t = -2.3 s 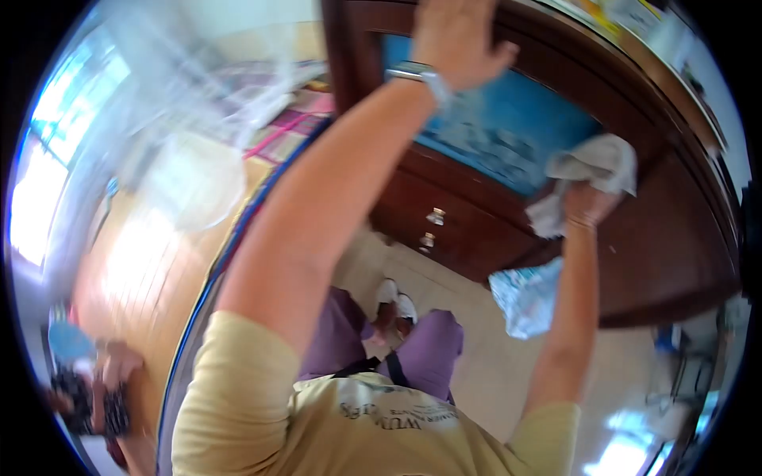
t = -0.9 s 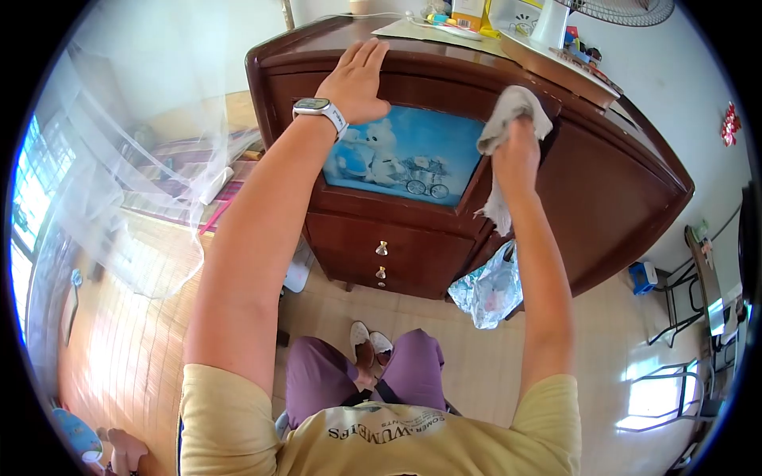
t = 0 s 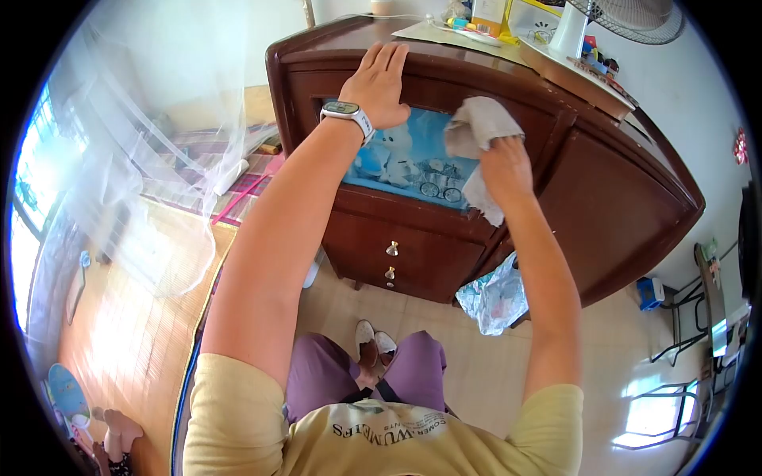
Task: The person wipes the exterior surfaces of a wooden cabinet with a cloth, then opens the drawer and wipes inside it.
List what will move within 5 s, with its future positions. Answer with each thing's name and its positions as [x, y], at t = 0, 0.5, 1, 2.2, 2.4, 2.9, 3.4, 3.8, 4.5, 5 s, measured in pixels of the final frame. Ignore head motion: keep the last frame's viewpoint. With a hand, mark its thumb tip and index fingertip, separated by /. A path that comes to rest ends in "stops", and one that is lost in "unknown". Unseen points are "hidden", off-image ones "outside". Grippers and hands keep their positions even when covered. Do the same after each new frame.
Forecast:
light grey cleaning cloth: [482, 131] [555, 136] [502, 99] [504, 99] [497, 98] [492, 85] [485, 77] [506, 83] [497, 179] [396, 284]
left hand: [404, 101]/[401, 46] [411, 102]/[397, 48] [411, 98]/[398, 48] [407, 99]/[395, 48] [408, 100]/[395, 50] [409, 97]/[402, 45] [411, 96]/[405, 46] [409, 97]/[406, 45] [420, 134]/[411, 93] [388, 247]/[388, 238]
right hand: [489, 155]/[487, 145] [565, 145]/[566, 115] [528, 83]/[524, 68] [532, 83]/[529, 68] [523, 82]/[522, 68] [511, 88]/[513, 70] [489, 88]/[512, 67] [501, 102]/[510, 83] [499, 184]/[499, 172] [391, 238]/[391, 225]

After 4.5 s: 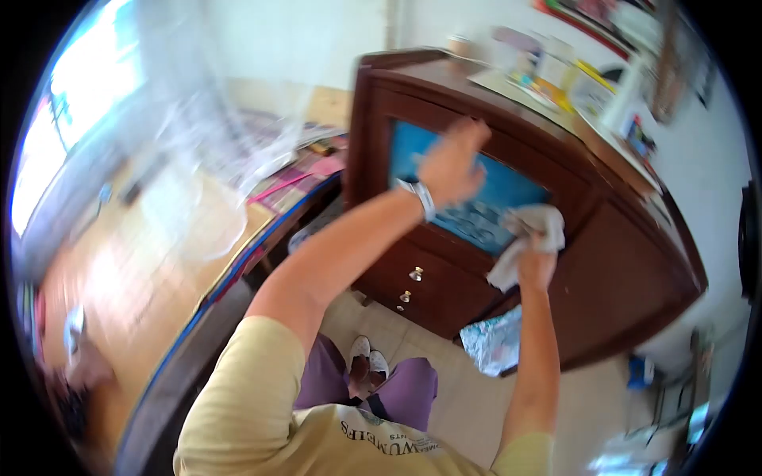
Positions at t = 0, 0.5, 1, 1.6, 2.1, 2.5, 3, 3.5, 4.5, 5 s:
light grey cleaning cloth: [531, 231] [425, 302] [352, 202] [351, 116] [402, 104] [522, 150] [440, 110] [374, 142] [373, 357] [349, 347]
left hand: [481, 176]/[483, 139] [428, 267]/[428, 260] [333, 183]/[344, 177] [371, 121]/[351, 107] [420, 117]/[407, 105] [526, 173]/[525, 150] [440, 132]/[442, 113] [373, 149]/[370, 132] [372, 344]/[369, 335] [351, 331]/[349, 327]
right hand: [532, 236]/[534, 225] [434, 260]/[435, 248] [565, 139]/[568, 128] [567, 136]/[567, 131] [567, 136]/[566, 136] [566, 138]/[567, 140] [566, 135]/[567, 135] [564, 137]/[564, 136] [567, 135]/[570, 131] [670, 245]/[650, 219]

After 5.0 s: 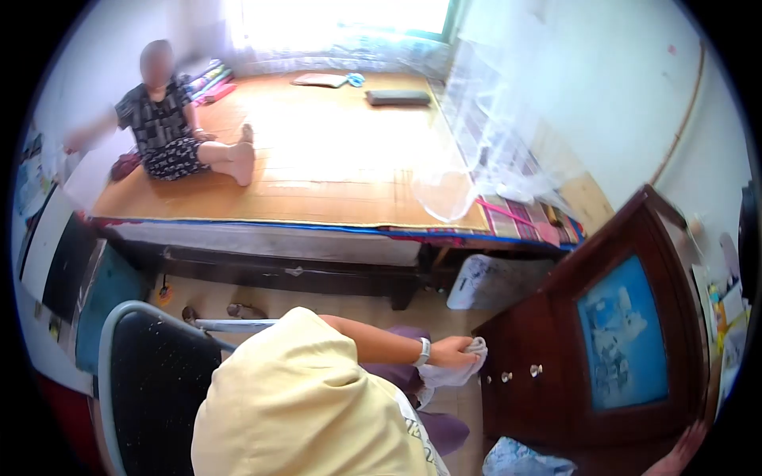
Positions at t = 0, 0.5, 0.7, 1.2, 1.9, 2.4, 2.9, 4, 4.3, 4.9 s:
light grey cleaning cloth: [460, 368] [467, 379] [472, 380] [488, 420] [489, 450] [460, 445] [453, 433] [494, 386] [480, 386] [467, 415]
left hand: [477, 360]/[475, 355] [491, 367]/[484, 369] [494, 367]/[493, 372] [480, 392]/[478, 401] [445, 391]/[459, 379] [460, 403]/[483, 385] [472, 384]/[488, 367] [463, 348]/[469, 333] [453, 340]/[457, 325] [446, 356]/[456, 340]

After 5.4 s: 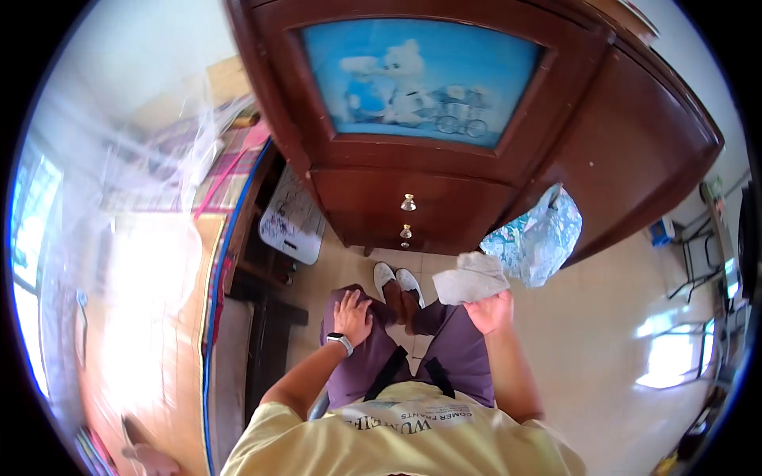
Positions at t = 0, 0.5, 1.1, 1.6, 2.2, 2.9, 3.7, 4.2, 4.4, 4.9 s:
light grey cleaning cloth: [470, 280] [481, 301] [518, 258] [533, 37] [337, 2] [553, 48] [485, 171] [481, 80] outside [290, 39]
left hand: [370, 315]/[367, 299] [412, 208]/[400, 198] [411, 241]/[401, 215] [361, 303]/[355, 306] [357, 296]/[352, 299] stops
right hand: [498, 277]/[481, 264] [504, 296]/[490, 281] [552, 257]/[540, 236] [532, 9]/[558, 1] outside [549, 20]/[570, 3] [492, 156]/[509, 153] [498, 56]/[516, 36] [400, 9]/outside [265, 66]/[249, 43]

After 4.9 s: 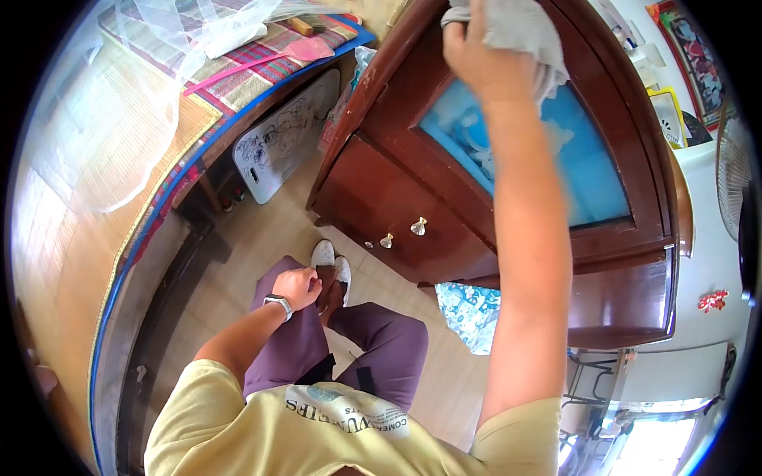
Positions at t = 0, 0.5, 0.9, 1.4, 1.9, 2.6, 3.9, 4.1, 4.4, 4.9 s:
light grey cleaning cloth: [519, 35] [401, 160] [452, 223] [435, 259] [404, 232] [416, 228] [375, 357] [379, 354] [389, 352] [379, 354]
dark wooden drawer with shiny knob: [420, 225] [420, 225] [420, 225] [420, 225] [420, 225] [420, 225] [425, 227] [422, 224] [422, 226] [415, 255]
left hand: [319, 283]/[312, 282] [317, 286]/[311, 285] [317, 286]/[310, 284] [320, 286]/[314, 284] [317, 284]/[311, 282] [321, 285]/[313, 284] [429, 223]/[416, 222] [429, 222]/[421, 228] [422, 229]/[416, 236] [403, 267]/[395, 275]
right hand: [463, 21]/outside [383, 153]/[380, 139] [441, 225]/[434, 207] [448, 257]/[458, 240] [391, 239]/[396, 228] [413, 228]/[428, 218] [383, 348]/[385, 336] [388, 349]/[388, 337] [391, 348]/[390, 338] [380, 352]/[380, 340]

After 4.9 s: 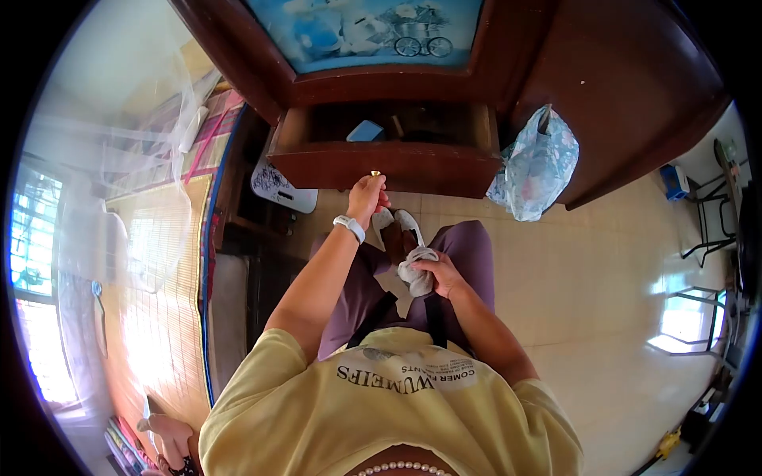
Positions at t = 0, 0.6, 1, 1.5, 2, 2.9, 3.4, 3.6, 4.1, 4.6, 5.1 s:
light grey cleaning cloth: [418, 270] [489, 203] [472, 153] [477, 148] [470, 161] [382, 159] [462, 165] [456, 166] [382, 161] [368, 160] [394, 164]
dark wooden drawer with shiny knob: [380, 159] [368, 167] [369, 169] [367, 173] [365, 174] [356, 175] [362, 176] [361, 175] [351, 176] [347, 187] [358, 176]
left hand: [383, 176]/[383, 187] [322, 154]/[320, 152] [318, 145]/[323, 142] [318, 146]/[322, 146] [318, 147]/[322, 151] [320, 147]/[321, 152] [319, 148]/[321, 153] [318, 148]/[320, 152] [318, 149]/[320, 151] [329, 147]/[328, 152] [318, 151]/[317, 158]
right hand: [415, 266]/[412, 256] [499, 191]/[509, 175] [472, 152]/[483, 134] [474, 132]/[481, 117] [465, 172]/[476, 156] [381, 186]/[373, 171] [468, 187]/[463, 172] [454, 184]/[452, 170] [376, 184]/[369, 169] [370, 185]/[362, 171] [402, 180]/[393, 172]

